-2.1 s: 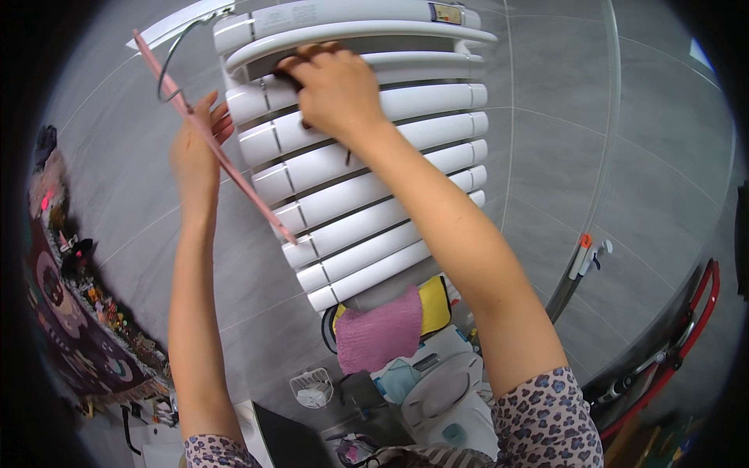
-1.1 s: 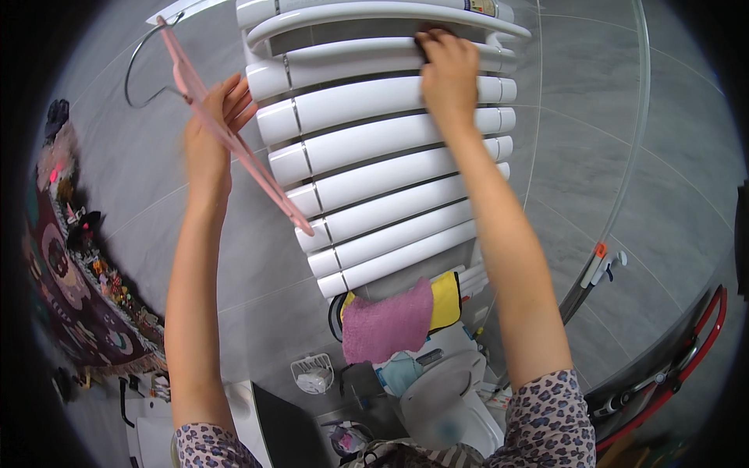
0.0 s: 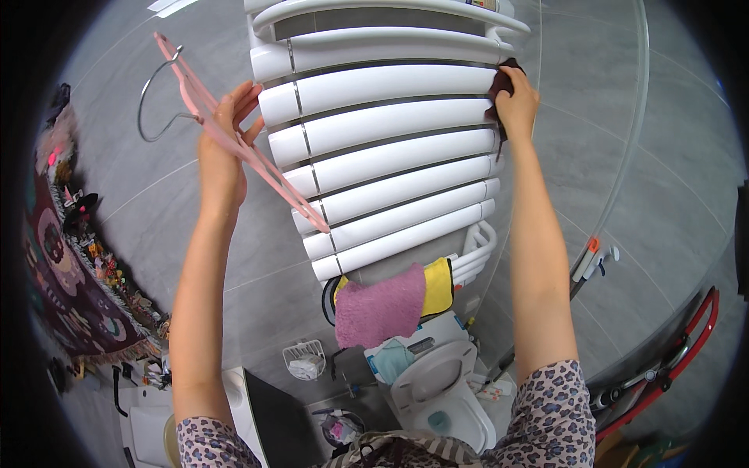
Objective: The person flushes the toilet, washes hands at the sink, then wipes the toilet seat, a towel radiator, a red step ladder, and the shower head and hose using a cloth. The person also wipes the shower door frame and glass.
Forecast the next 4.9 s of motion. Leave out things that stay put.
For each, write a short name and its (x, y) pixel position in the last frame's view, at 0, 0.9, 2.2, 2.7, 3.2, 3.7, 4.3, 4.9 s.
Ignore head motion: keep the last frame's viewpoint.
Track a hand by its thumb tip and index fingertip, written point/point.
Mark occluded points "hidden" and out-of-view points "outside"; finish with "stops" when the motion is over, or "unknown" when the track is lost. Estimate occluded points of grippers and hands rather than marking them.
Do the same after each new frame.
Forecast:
pink clothes hanger: (228, 138) (242, 154) (238, 153) (241, 163) (236, 172) (234, 180) (235, 189) (237, 195)
dark brown cleaning cloth: (502, 88) (358, 113) (493, 118) (337, 128) (294, 141) (409, 142) (504, 150) (294, 178)
left hand: (224, 93)/(251, 81) (237, 115)/(258, 107) (252, 132)/(262, 110) (238, 131)/(259, 116) (230, 135)/(255, 120) (242, 153)/(262, 135) (247, 172)/(266, 155) (244, 176)/(266, 157)
right hand: (506, 90)/(503, 66) (372, 130)/(353, 112) (500, 106)/(499, 98) (328, 140)/(332, 120) (294, 179)/(278, 162) (416, 160)/(401, 147) (508, 136)/(503, 125) (296, 210)/(281, 200)

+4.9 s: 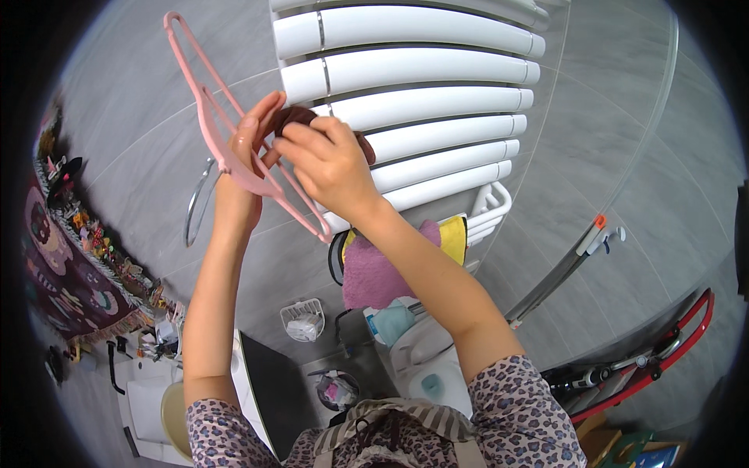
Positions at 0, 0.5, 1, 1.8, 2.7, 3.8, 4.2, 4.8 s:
pink clothes hanger: (238, 140) (246, 170) (252, 164) (248, 171) (255, 179) (256, 188) (253, 203) (265, 214)
dark brown cleaning cloth: (304, 122) (436, 130) (523, 138) (334, 184) (516, 162) (314, 200) (321, 219) (459, 198)
left hand: (247, 117)/(272, 99) (258, 147)/(281, 138) (261, 148)/(285, 141) (263, 161)/(283, 145) (275, 174)/(292, 166) (270, 175)/(292, 164) (268, 191)/(291, 185) (280, 197)/(301, 194)
right hand: (304, 158)/(288, 145) (442, 147)/(428, 130) (530, 130)/(532, 113) (352, 207)/(331, 197) (518, 150)/(526, 137) (322, 216)/(320, 196) (337, 241)/(323, 228) (468, 187)/(460, 176)

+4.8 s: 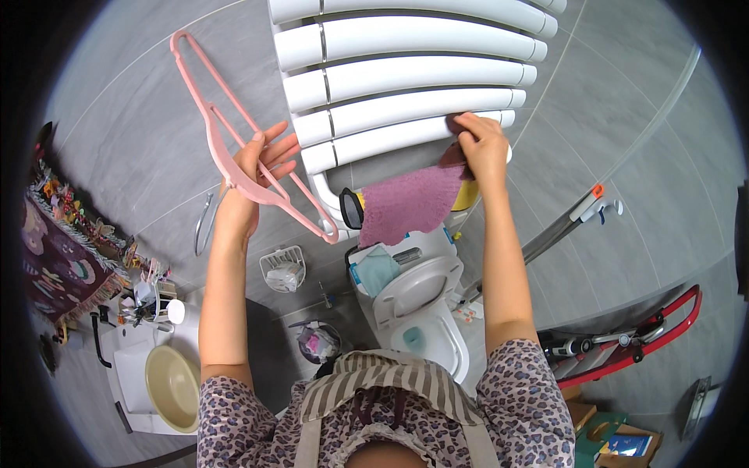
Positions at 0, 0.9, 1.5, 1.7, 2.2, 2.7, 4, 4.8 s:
pink clothes hanger: (241, 150) (254, 139) (265, 163) (255, 165) (229, 173) (231, 188) outside outside
dark brown cleaning cloth: (458, 143) outside hidden hidden (322, 75) (342, 206) (530, 105) (492, 178)
left hand: (258, 130)/(283, 127) (260, 133)/(289, 136) (256, 181)/(285, 191) (253, 183)/(274, 202) (223, 193)/(248, 204) (228, 209)/(252, 222) unknown
right hand: (469, 133)/(461, 120) (329, 171)/(327, 163) unknown

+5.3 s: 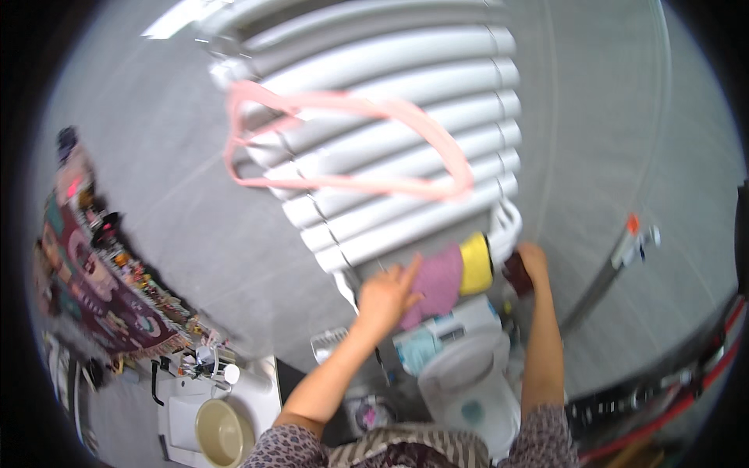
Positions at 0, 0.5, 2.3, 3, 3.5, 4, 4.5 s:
dark brown cleaning cloth: (517, 273) hidden (378, 322) (496, 272) (463, 303) (414, 343) (422, 312)
purple and yellow towels: (440, 278) (437, 278) (273, 335) (404, 269) (387, 288) (385, 294) (380, 295)
left hand: (415, 296)/(416, 257) (399, 283)/(401, 262) (293, 341)/(293, 329) (368, 270)/(368, 264) (346, 286)/(353, 274) (361, 298)/(359, 282) (374, 315)/(370, 281)
right hand: (517, 250)/(517, 247) (514, 226)/(510, 219) (385, 333)/(375, 324) (504, 256)/(502, 246) (439, 302)/(453, 280) (425, 329)/(421, 312) (399, 282)/(407, 257)

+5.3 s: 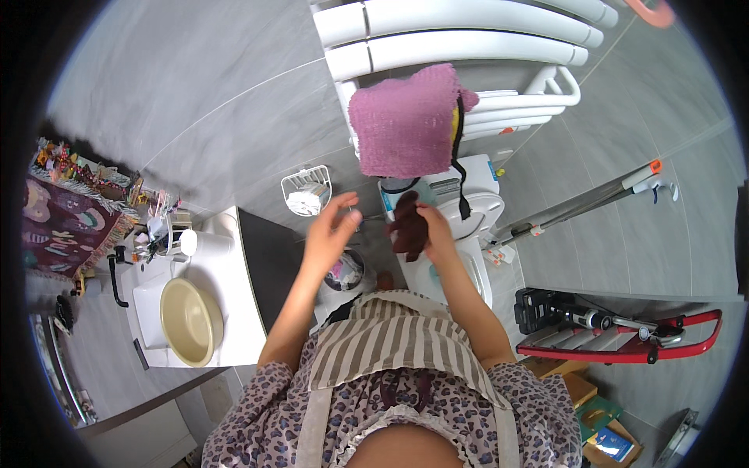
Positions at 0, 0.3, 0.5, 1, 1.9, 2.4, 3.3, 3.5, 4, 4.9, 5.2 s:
dark brown cleaning cloth: (408, 227) (341, 244) (333, 243) (383, 246) (553, 180) (516, 196) (521, 257) (497, 276) (528, 356) (587, 404) (577, 407)
light blue cloth: (398, 195) (398, 195) (398, 195) (435, 206) (561, 81) (542, 122) (555, 119) (555, 119) (555, 119) (555, 119) hidden
left hand: (359, 215)/(353, 198) (340, 234)/(335, 222) (329, 234)/(325, 225) (391, 250)/(391, 223) (558, 145)/(556, 149) (521, 164)/(526, 161) (514, 228)/(522, 232) (507, 256)/(519, 256) (538, 344)/(543, 344) (602, 399)/(601, 398) (590, 404)/(591, 397)
right hand: (420, 212)/(416, 203) (387, 204)/(384, 204) (415, 177)/(418, 170) (460, 199)/(456, 189) (571, 78)/(571, 50) (536, 75)/(541, 86) (527, 208)/(552, 191) (528, 307)/(551, 294) (510, 432)/(523, 425) (541, 454)/(549, 450) (536, 450)/(541, 447)

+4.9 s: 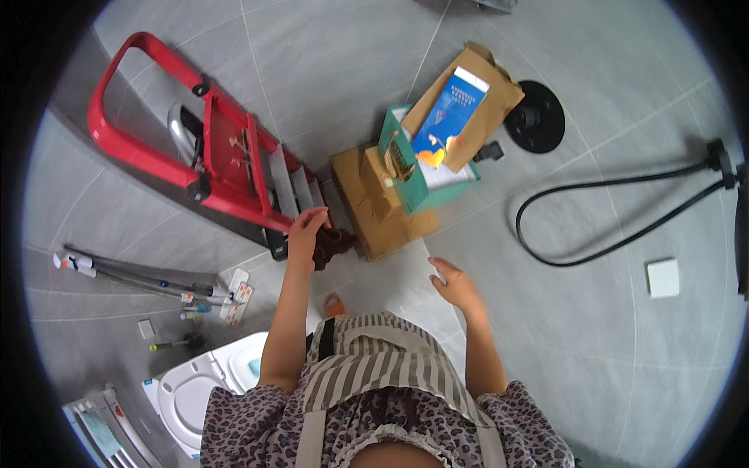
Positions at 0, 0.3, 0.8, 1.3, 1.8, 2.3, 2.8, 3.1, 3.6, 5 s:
dark brown cleaning cloth: (331, 245) (361, 224) (391, 235) (380, 221) (370, 209) (366, 208) (387, 199) (387, 189) (396, 196) (285, 183)
stack of brown cardboard boxes: (377, 201) (377, 201) (377, 201) (383, 196) (375, 184) (375, 182) (368, 171) (375, 173) stops
green gift bag with packages: (429, 154) (429, 154) (429, 154) (434, 161) (426, 131) (424, 128) (409, 120) stops
red step ladder: (222, 158) (222, 158) (222, 158) (222, 158) (222, 158) (222, 158) (222, 158) (222, 158) (222, 158) (265, 67)
left hand: (323, 214)/(326, 211) (359, 197)/(353, 192) (394, 230)/(368, 214) (394, 228)/(380, 212) (381, 198)/(368, 179) (376, 193)/(362, 177) (411, 186)/(386, 167) (407, 180)/(389, 159) (401, 178)/(387, 165) (284, 161)/(260, 122)
right hand: (433, 279)/(431, 261) (445, 253)/(444, 238) (446, 224)/(440, 228) (445, 217)/(440, 220) (432, 192)/(427, 195) (427, 173)/(421, 175) (448, 175)/(442, 171) (448, 153)/(441, 151) (423, 189)/(418, 190) (245, 97)/(279, 24)

